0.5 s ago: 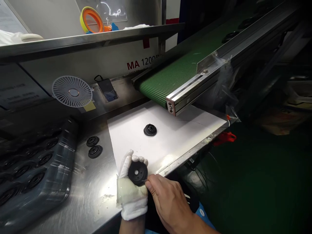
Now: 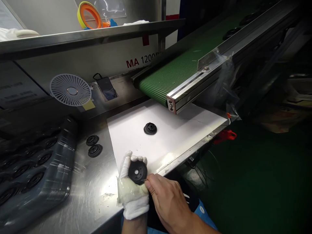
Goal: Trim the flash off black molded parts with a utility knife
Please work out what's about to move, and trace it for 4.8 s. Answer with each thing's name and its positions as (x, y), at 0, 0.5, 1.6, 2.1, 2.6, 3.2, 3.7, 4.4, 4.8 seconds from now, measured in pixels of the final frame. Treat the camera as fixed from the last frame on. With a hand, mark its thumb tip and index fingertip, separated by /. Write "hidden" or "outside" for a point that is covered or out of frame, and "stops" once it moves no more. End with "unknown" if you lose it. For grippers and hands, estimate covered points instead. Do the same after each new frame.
black round molded disc: (138, 172) (138, 174) (138, 175) (137, 174) (137, 175) (139, 174) (141, 173) (144, 175) (138, 179)
white utility knife: (146, 180) (149, 177) (149, 177) (146, 183) (146, 183) (146, 183) (179, 180) (168, 182) (167, 180)
left hand: (131, 159)/(129, 154) (132, 159)/(132, 154) (133, 159)/(133, 154) (130, 162)/(128, 156) (130, 161)/(129, 155) (132, 161)/(131, 154) (134, 160)/(136, 153) (137, 162)/(138, 156) (129, 162)/(133, 157)
right hand: (150, 181)/(150, 189) (152, 180)/(152, 188) (153, 180)/(153, 188) (149, 184)/(149, 191) (149, 184)/(149, 191) (150, 185)/(150, 193) (167, 186)/(170, 180) (155, 184)/(160, 187) (160, 182)/(159, 176)

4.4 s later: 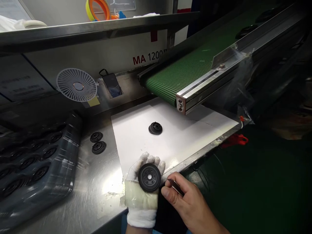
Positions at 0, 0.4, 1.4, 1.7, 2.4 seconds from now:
black round molded disc: (149, 177) (144, 181) (100, 160) stops
black round molded disc: (156, 127) (156, 127) (145, 138) (140, 143) (139, 181)
white utility knife: (176, 187) (174, 185) (174, 172) (174, 168) (150, 181)
left hand: (143, 163)/(144, 157) (134, 163)/(138, 158) (169, 128)/(167, 123) (141, 137)/(143, 130) (133, 166)/(134, 161)
right hand: (162, 189)/(166, 191) (167, 186)/(165, 179) unknown

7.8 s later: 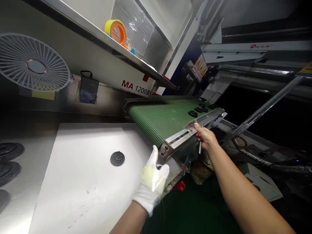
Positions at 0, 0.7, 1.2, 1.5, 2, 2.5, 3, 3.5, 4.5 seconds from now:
white utility knife: (200, 143) outside outside outside outside outside outside outside outside
right hand: (195, 125)/(195, 129) outside outside outside outside outside outside outside outside

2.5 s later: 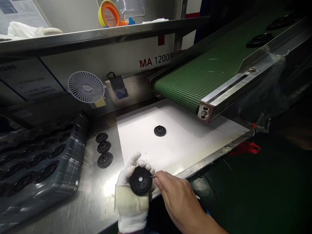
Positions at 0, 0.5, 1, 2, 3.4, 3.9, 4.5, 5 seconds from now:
white utility knife: (154, 177) (149, 187) (147, 187) (145, 189) (150, 186) (148, 190) (150, 185) (149, 189)
left hand: (133, 166)/(136, 155) (135, 163)/(135, 154) (133, 160)/(133, 153) (132, 162)/(129, 155) (135, 166)/(137, 154) (135, 164)/(132, 157) (135, 162)/(135, 158) (136, 165)/(136, 155)
right hand: (157, 179)/(160, 190) (154, 188)/(154, 197) (151, 189)/(152, 196) (150, 191)/(149, 198) (154, 188)/(154, 196) (153, 193)/(152, 200) (155, 188)/(155, 196) (152, 191)/(153, 200)

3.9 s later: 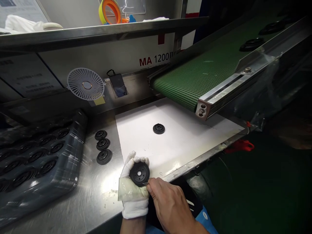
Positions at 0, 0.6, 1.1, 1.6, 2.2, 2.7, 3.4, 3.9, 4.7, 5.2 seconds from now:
black round molded disc: (140, 174) (139, 175) (141, 174) (141, 174) (141, 172) (143, 175) (153, 184) (146, 172) (144, 183) (145, 183)
white utility knife: (147, 183) (150, 179) (148, 183) (147, 185) (182, 174) (181, 187) (180, 160) (191, 176) (187, 187) (186, 188)
left hand: (135, 159)/(132, 153) (135, 157)/(135, 153) (136, 159)/(136, 151) (135, 160)/(134, 152) (135, 158)/(134, 149) (136, 160)/(136, 152) (148, 163)/(151, 157) (138, 161)/(143, 155) (135, 168)/(136, 162) (135, 168)/(138, 163)
right hand: (152, 186)/(151, 193) (154, 181)/(155, 189) (152, 184)/(153, 193) (151, 187)/(151, 195) (170, 180)/(172, 171) (173, 185)/(166, 173) (168, 157)/(171, 165) (188, 157)/(180, 149) (159, 181)/(158, 178) (158, 179)/(158, 182)

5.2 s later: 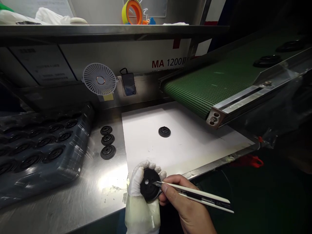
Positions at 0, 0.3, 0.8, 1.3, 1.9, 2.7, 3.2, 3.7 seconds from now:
black round molded disc: (150, 185) (151, 185) (149, 186) (148, 183) (147, 183) (153, 187) (153, 188) (155, 191)
white utility knife: (194, 196) (192, 195) (191, 194) (189, 192) (186, 190) (197, 186) (196, 190) (194, 183)
left hand: (141, 168)/(144, 163) (142, 168)/(145, 165) (141, 169)/(144, 166) (139, 167)/(143, 164) (139, 167)/(143, 164) (156, 181)/(150, 173) (157, 180)/(153, 175) (162, 181)/(154, 177)
right hand: (165, 182)/(163, 186) (165, 182)/(163, 186) (163, 182)/(162, 187) (162, 180)/(161, 184) (162, 179)/(160, 183) (176, 177)/(172, 175) (173, 182)/(169, 181) (175, 180)/(170, 179)

